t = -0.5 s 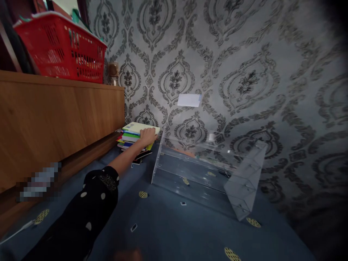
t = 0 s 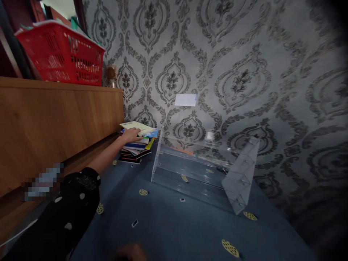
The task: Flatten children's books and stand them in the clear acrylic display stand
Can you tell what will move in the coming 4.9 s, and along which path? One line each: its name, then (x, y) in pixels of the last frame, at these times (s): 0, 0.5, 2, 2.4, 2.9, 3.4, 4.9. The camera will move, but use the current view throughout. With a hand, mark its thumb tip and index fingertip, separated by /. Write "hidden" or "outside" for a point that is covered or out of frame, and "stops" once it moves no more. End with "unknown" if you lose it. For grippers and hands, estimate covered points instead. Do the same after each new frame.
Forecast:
cream and green children's book: (138, 128) (135, 130) (124, 193) (124, 194) (125, 207) (144, 232) (169, 244)
left hand: (141, 137)/(139, 133) (130, 139)/(132, 138) (127, 176)/(127, 169) (128, 179)/(129, 169) (130, 189)/(131, 175) (148, 209)/(146, 189) (168, 212)/(168, 196)

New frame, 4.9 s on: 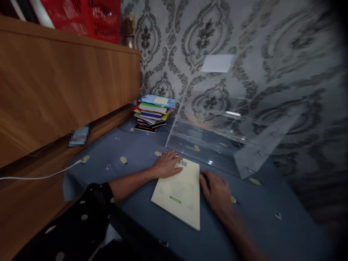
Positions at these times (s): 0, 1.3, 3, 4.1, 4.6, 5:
left hand: (181, 169)/(182, 159) (175, 162)/(178, 159) (177, 162)/(175, 160) (178, 164)/(181, 158) (191, 171)/(196, 165) (195, 172)/(201, 166)
right hand: (200, 176)/(198, 174) (195, 174)/(196, 166) (196, 176)/(196, 168) (201, 173)/(201, 161) stops

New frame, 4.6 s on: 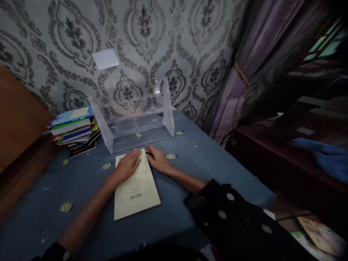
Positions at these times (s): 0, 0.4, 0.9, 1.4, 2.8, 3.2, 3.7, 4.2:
left hand: (140, 160)/(142, 152) (142, 159)/(145, 150) (139, 158)/(141, 153) (136, 160)/(138, 152) (151, 200)/(163, 188) (154, 219)/(169, 203) (147, 194)/(155, 180) (119, 162)/(125, 154)
right hand: (147, 155)/(143, 145) (148, 155)/(144, 145) (145, 157)/(140, 148) (146, 153)/(141, 148) (144, 156)/(141, 151) (144, 157)/(140, 151) (145, 159)/(140, 153) (125, 171)/(120, 166)

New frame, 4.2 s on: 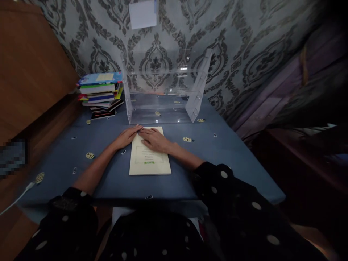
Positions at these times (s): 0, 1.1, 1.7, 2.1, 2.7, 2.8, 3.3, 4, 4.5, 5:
cream and green children's book: (149, 150) (150, 151) (154, 187) (166, 138) (151, 145) stops
left hand: (138, 132)/(143, 127) (135, 134)/(140, 128) (136, 160)/(142, 154) (124, 137)/(134, 137) (129, 140)/(131, 136) (131, 140)/(133, 134) (144, 140)/(145, 134) (167, 138)/(170, 132) (171, 138)/(175, 133) (173, 150)/(179, 145)
right hand: (142, 141)/(138, 135) (151, 179)/(148, 158) (176, 213)/(162, 202) (196, 149)/(184, 147) (174, 156)/(171, 146) (171, 156)/(169, 145) (168, 158)/(167, 146) (167, 158)/(166, 147) (177, 146)/(174, 137) (185, 138)/(180, 131)

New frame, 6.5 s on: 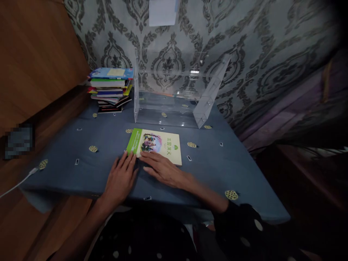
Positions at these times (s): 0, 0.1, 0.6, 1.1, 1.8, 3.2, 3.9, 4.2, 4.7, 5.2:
cream and green children's book: (155, 145) (155, 145) (155, 145) (155, 145) (155, 145) (150, 152) (154, 153) stops
left hand: (137, 168)/(138, 156) (135, 169)/(136, 156) (134, 167)/(137, 154) (134, 167)/(136, 156) (132, 167)/(136, 157) (154, 141)/(148, 134) (150, 140)/(147, 131) (159, 140)/(160, 131) (166, 140)/(169, 133) (166, 161)/(172, 152)
right hand: (143, 169)/(135, 159) (134, 168)/(127, 158) (130, 146)/(126, 140) (129, 147)/(126, 140) (132, 162)/(133, 147) (173, 155)/(173, 145) (169, 139)/(165, 133) (170, 137)/(168, 129) (171, 136)/(170, 128) (173, 135)/(170, 129)

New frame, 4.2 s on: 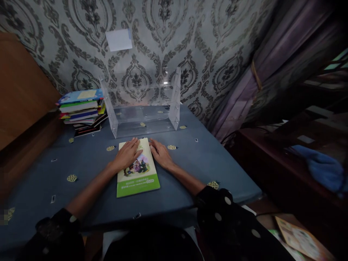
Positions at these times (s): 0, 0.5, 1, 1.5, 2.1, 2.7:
left hand: (141, 151)/(140, 142) (147, 149)/(150, 141) (149, 170)/(155, 160) (152, 192)/(161, 182) (152, 191)/(162, 183) unknown
right hand: (150, 146)/(147, 139) (151, 144)/(149, 137) (152, 143)/(149, 138) (150, 145)/(146, 142) (134, 165)/(128, 162) (134, 151)/(135, 141)

